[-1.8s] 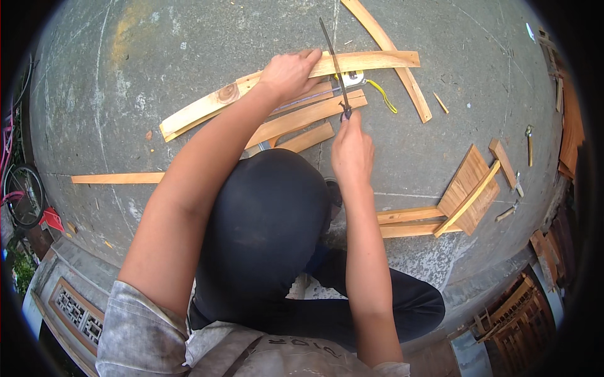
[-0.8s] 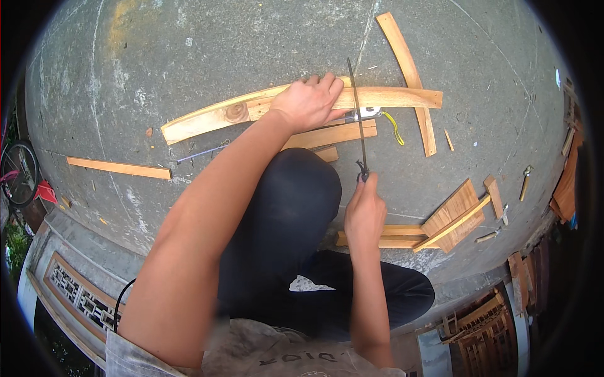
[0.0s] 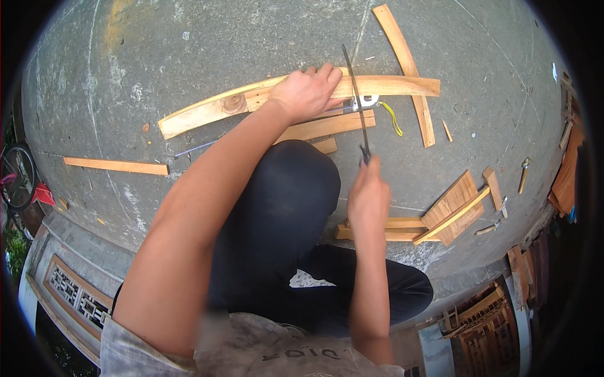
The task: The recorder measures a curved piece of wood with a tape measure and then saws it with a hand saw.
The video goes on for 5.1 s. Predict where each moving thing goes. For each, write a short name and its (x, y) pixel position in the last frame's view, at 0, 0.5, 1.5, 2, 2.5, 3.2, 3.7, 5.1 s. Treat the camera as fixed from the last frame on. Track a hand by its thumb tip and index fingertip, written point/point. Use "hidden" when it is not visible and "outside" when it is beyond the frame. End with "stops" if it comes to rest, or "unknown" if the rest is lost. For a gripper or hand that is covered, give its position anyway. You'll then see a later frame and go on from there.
hand saw: (361, 118) (351, 83) (370, 126) (356, 108) (357, 88) (357, 105) (350, 83) (356, 89)
right hand: (363, 160)/(367, 160) (356, 125)/(360, 124) (383, 171)/(386, 170) (360, 146)/(364, 152) (361, 136)/(366, 138) (360, 146)/(364, 148) (356, 131)/(359, 128) (358, 139)/(360, 140)

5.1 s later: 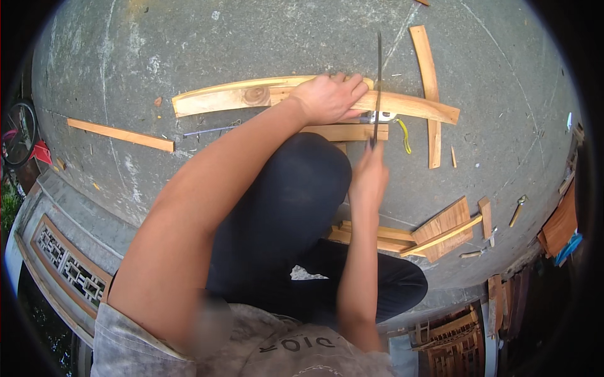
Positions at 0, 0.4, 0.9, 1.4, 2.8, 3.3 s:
hand saw: (378, 102) (380, 80) (377, 92) (375, 122) (372, 132) (379, 84)
right hand: (371, 151)/(371, 151) (370, 135)/(372, 133) (362, 150)/(366, 146) (362, 153)/(365, 148) (362, 162)/(364, 158) (364, 140)/(370, 136)

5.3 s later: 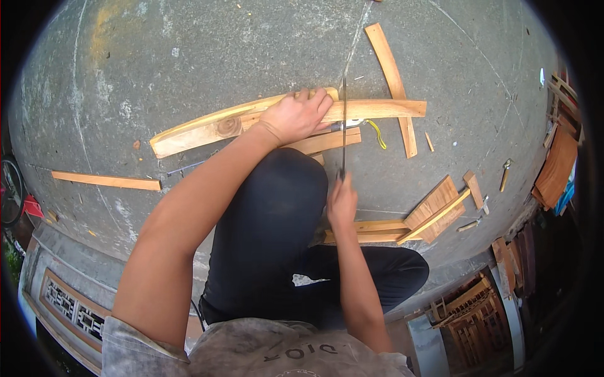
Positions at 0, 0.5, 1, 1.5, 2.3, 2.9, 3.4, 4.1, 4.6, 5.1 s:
hand saw: (344, 138) (345, 101) (347, 94) (346, 88) (344, 87) (348, 154) (338, 152) (358, 142) (360, 145) (344, 139)
wooden slat with nail holes: (335, 111) (335, 112) (336, 110) (336, 108) (335, 111) (333, 111) (337, 101) (337, 93) (332, 86) (324, 89)
left hand: (328, 124)/(321, 103) (329, 127)/(321, 104) (330, 127)/(321, 105) (329, 124)/(320, 100) (328, 124)/(320, 102) (329, 122)/(320, 100) (329, 117)/(321, 95) (334, 108)/(325, 84) (330, 104)/(318, 81) (315, 105)/(310, 77)
right hand: (340, 167)/(345, 162) (339, 152)/(340, 151) (341, 158)/(342, 150) (338, 149)/(340, 144) (336, 159)/(338, 151) (356, 185)/(353, 189) (346, 194)/(350, 189) (368, 192)/(373, 188) (369, 191)/(375, 180) (342, 187)/(345, 178)

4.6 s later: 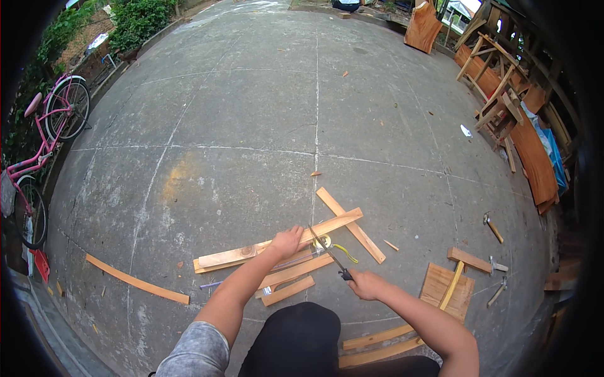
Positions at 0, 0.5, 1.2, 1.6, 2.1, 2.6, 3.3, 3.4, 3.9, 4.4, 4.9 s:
hand saw: (332, 256) (325, 262) (327, 261) (332, 262) (330, 262) (329, 269) (332, 258) (330, 260) (328, 257) stops
left hand: (311, 243)/(302, 233) (301, 244)/(295, 228) (303, 243)/(292, 232) (305, 245)/(294, 233) (300, 242)/(294, 229) (296, 241)/(294, 233) (292, 242)/(296, 228) (295, 245)/(297, 229) (298, 241)/(292, 236) stops
right hand: (351, 285)/(355, 280) (334, 296)/(336, 293) (337, 286)/(333, 291) (343, 287)/(340, 293) (340, 291)/(335, 295) (337, 295)/(332, 299) (339, 286)/(335, 286) (337, 285)/(335, 285) (335, 288)/(336, 283) (334, 287)/(336, 281) (334, 289)/(336, 276)

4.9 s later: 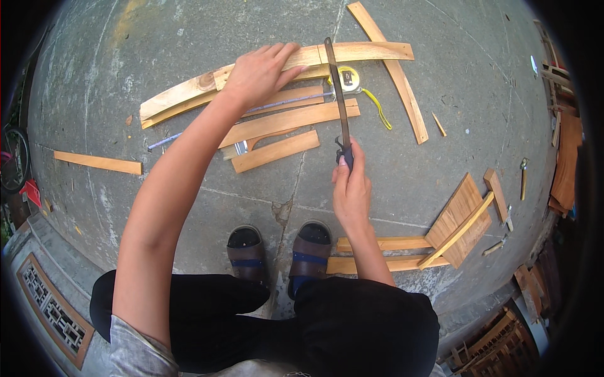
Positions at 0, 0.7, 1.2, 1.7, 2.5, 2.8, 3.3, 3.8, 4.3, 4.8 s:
hand saw: (341, 108) (350, 96) (348, 98) (341, 70) (346, 71) (346, 82) (339, 73) (338, 75) (334, 61) (328, 44)
wooden slat with nail holes: (316, 56) (322, 54) (324, 58) (323, 60) (323, 52) (328, 63) (324, 53) stops
pale wooden plank with a dark knot: (212, 81) (212, 81) (212, 81) (212, 81) (218, 75) (222, 83) (218, 80) (219, 92) stops
left hand: (306, 68)/(297, 45) (325, 67)/(305, 46) (323, 68)/(308, 51) (323, 71)/(308, 54) (323, 69)/(310, 52) (319, 76)/(310, 56) (319, 69)/(305, 51) (316, 72)/(301, 56) (320, 73)/(300, 58) (321, 69)/(301, 56)
right hand: (347, 163)/(354, 141) (361, 157)/(367, 116) (358, 161)/(361, 122) (352, 125)/(354, 87) (355, 137)/(361, 98) (358, 142)/(361, 101) (353, 133)/(356, 90) (357, 135)/(355, 94) (352, 122)/(350, 79) (348, 98)/(342, 56)

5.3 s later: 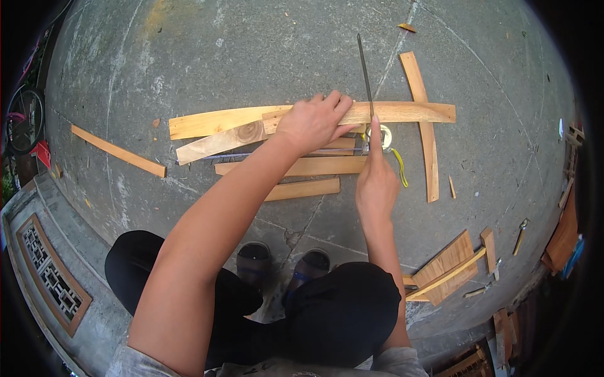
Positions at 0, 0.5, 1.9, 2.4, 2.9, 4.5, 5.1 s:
hand saw: (371, 102) (369, 130) (373, 100) (382, 138) (380, 122) (376, 117) (374, 103)
left hand: (353, 125)/(341, 104) (349, 124)/(335, 103) (357, 120)/(346, 99) stops
right hand: (373, 162)/(379, 123) (371, 188)/(380, 149) (382, 159)/(384, 119) (396, 189)/(399, 147) (397, 181)/(396, 138) (384, 174)/(387, 130) (380, 172)/(386, 127)

